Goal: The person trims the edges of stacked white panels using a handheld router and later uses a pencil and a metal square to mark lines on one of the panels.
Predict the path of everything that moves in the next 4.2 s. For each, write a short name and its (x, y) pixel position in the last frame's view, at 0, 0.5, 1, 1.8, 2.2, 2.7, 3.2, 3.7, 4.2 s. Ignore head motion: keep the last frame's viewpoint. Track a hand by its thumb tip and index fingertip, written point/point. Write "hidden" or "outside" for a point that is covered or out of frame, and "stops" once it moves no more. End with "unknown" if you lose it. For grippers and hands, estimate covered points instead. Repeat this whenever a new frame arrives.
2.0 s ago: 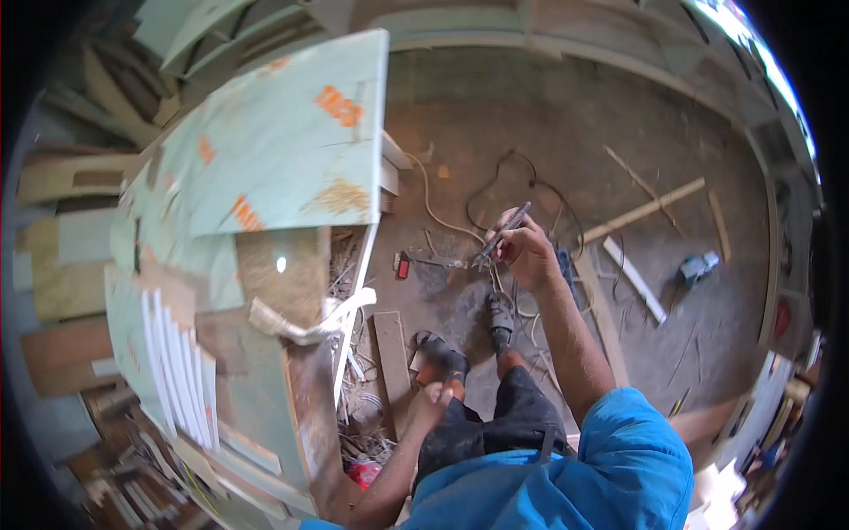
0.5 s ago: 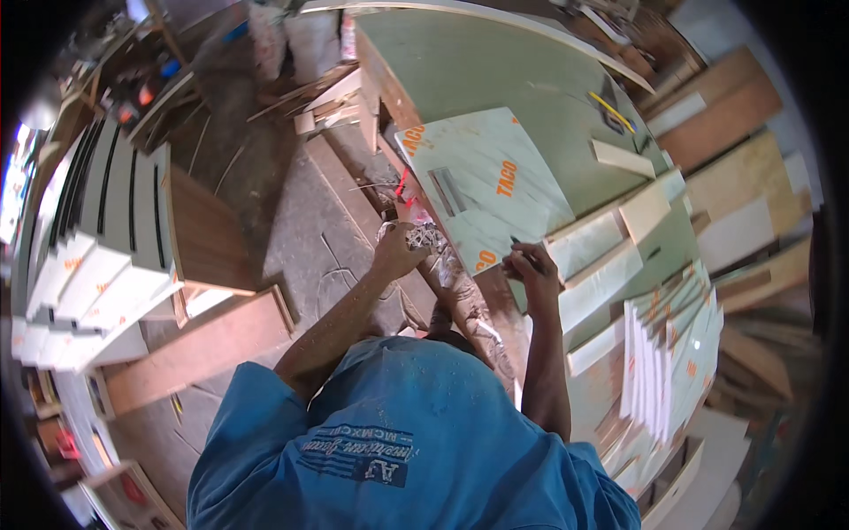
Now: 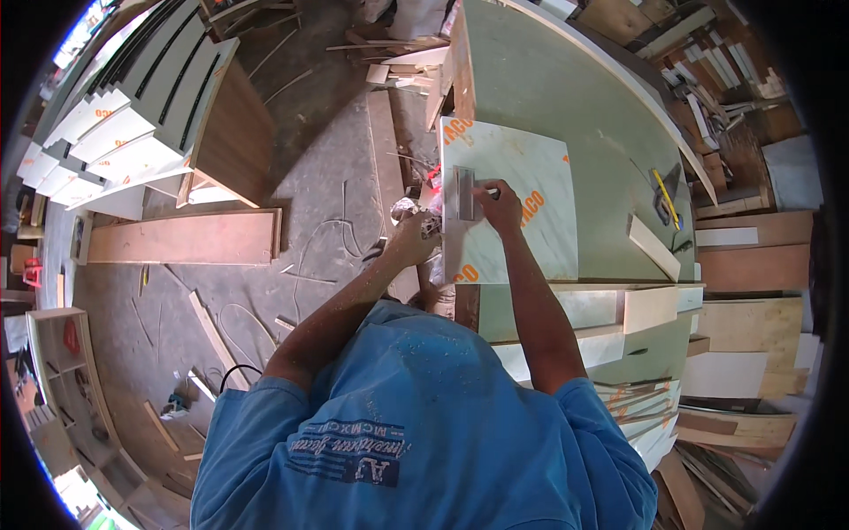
dark pencil: (492, 192) (510, 211) (533, 237) (497, 192) (497, 190) (500, 192) (493, 185) stops
rectangular silver metal piece: (466, 193) (492, 207) (514, 226) (471, 198) (471, 200) (471, 200) (466, 194) stops
left hand: (440, 239)/(430, 217) (455, 197)/(450, 163) (452, 197)/(441, 194) (473, 209)/(460, 191) (472, 212)/(459, 205) (476, 202)/(461, 200) (474, 195)/(464, 187) (480, 194)/(470, 178) (479, 198)/(451, 169)
right hand: (477, 194)/(489, 189) (501, 215)/(509, 206) (519, 235)/(528, 226) (483, 207)/(486, 192) (479, 203)/(484, 189) (482, 204)/(487, 190) (477, 201)/(484, 187) (477, 198)/(485, 186) (482, 203)/(485, 187)

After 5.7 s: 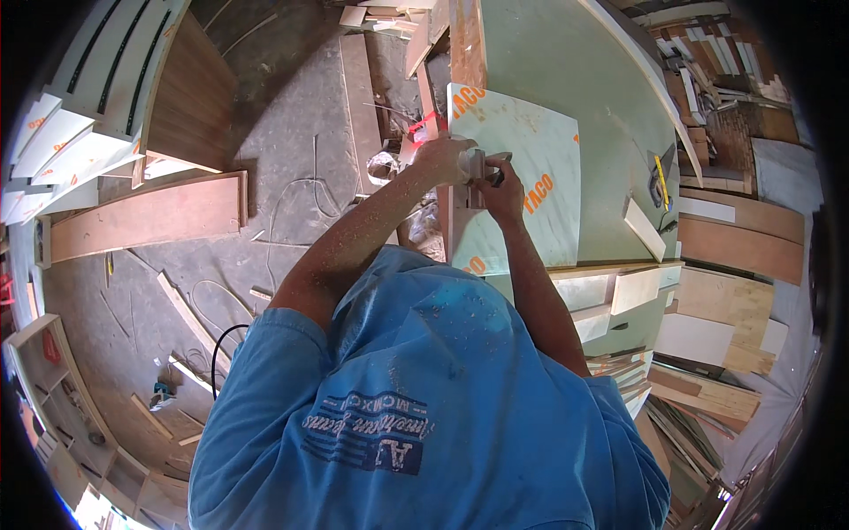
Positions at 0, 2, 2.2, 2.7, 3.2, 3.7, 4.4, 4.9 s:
left hand: (464, 182)/(474, 144) (473, 178)/(444, 131) (477, 177)/(438, 139) (475, 176)/(458, 157) (473, 177)/(458, 160) (473, 175)/(462, 163) stops

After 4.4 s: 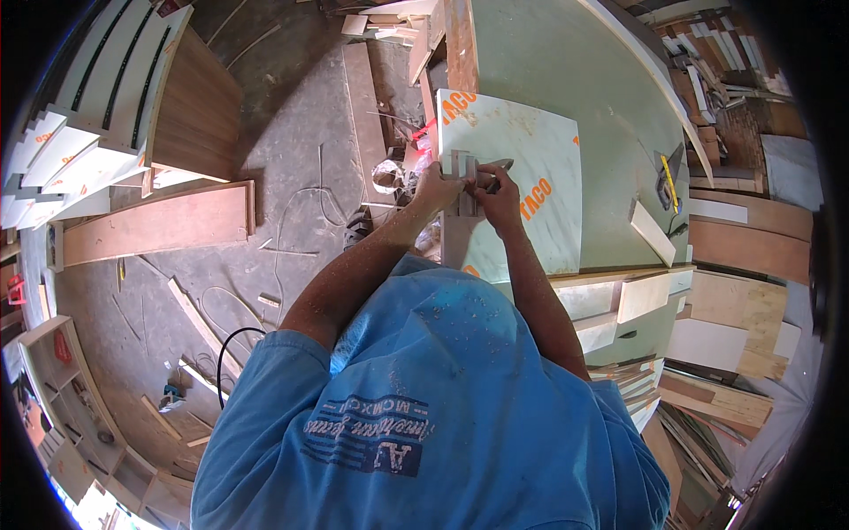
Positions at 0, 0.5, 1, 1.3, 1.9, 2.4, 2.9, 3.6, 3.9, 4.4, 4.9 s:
dark pencil: (501, 174) (505, 177) (504, 177) (502, 173) (504, 175) (505, 174) (503, 174) (520, 185) (503, 172) (499, 168) (493, 174)
right hand: (474, 191)/(479, 172) (469, 187)/(480, 172) (472, 190)/(482, 174) (472, 189)/(480, 173) (476, 192)/(480, 174) (477, 191)/(481, 173) (471, 187)/(479, 172) (532, 170)/(514, 174) (503, 166)/(497, 167) (492, 162)/(488, 163) (488, 170)/(486, 171)

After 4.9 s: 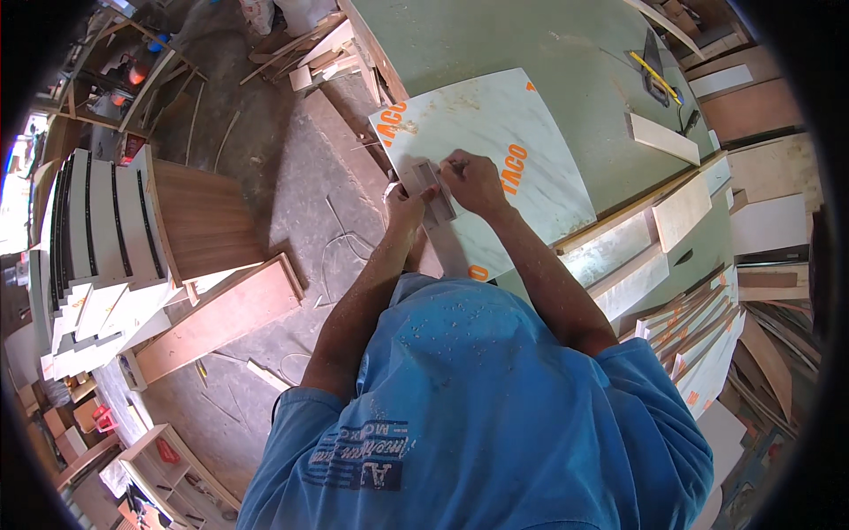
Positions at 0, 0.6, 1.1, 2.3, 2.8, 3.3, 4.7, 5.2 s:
dark pencil: (455, 168) (454, 164) (473, 203) (447, 151) (471, 208) (469, 134) (449, 162) (445, 163)
rectangular silver metal piece: (435, 192) (435, 192) (432, 192) (428, 194) (414, 194) (418, 199) stops
left hand: (436, 185)/(430, 181) (435, 185)/(429, 181) (437, 187)/(429, 182) (428, 188)/(419, 185) (416, 188)/(411, 183) (422, 190)/(414, 184) (424, 192)/(416, 187) (418, 196)/(414, 189)
right hand: (446, 167)/(448, 168) (442, 165)/(446, 164) (462, 205)/(464, 204) (436, 152)/(440, 156) (463, 205)/(462, 209) (454, 138)/(454, 148) (440, 161)/(437, 161) (440, 165)/(438, 167)

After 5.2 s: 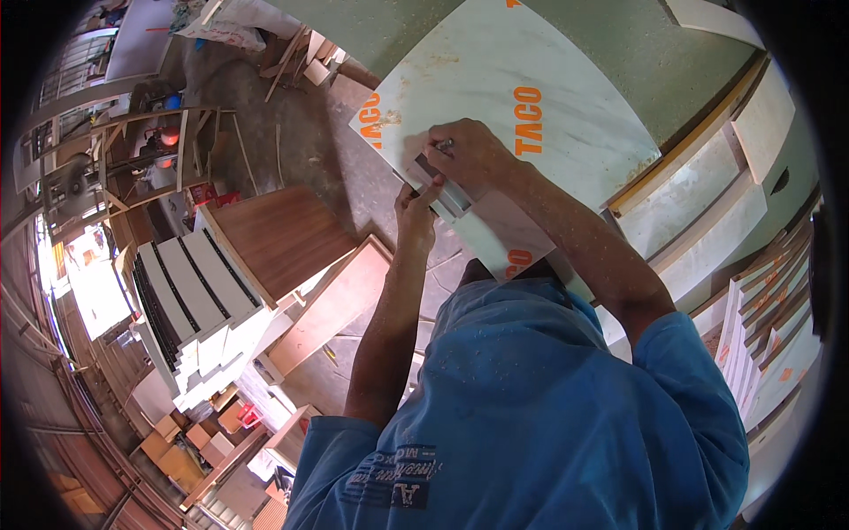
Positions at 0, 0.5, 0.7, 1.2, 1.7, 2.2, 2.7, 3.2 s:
dark pencil: (442, 144) (453, 153) (444, 143) (489, 189) (481, 188) (444, 140) (543, 149) (650, 221)
rectangular silver metal piece: (442, 184) (444, 183) (445, 181) (443, 178) (440, 179) (445, 180) (441, 178) (426, 191)
left hand: (439, 182)/(435, 172) (441, 178)/(434, 170) (440, 173)/(434, 168) (442, 171)/(436, 171) (439, 173)/(434, 168) (441, 172)/(434, 168) (438, 170)/(433, 165) (423, 182)/(415, 186)
right hand: (435, 151)/(438, 150) (438, 158)/(443, 156) (437, 153)/(441, 151) (476, 194)/(480, 193) (469, 190)/(475, 188) (435, 149)/(440, 148) (527, 152)/(521, 152) (643, 207)/(631, 206)

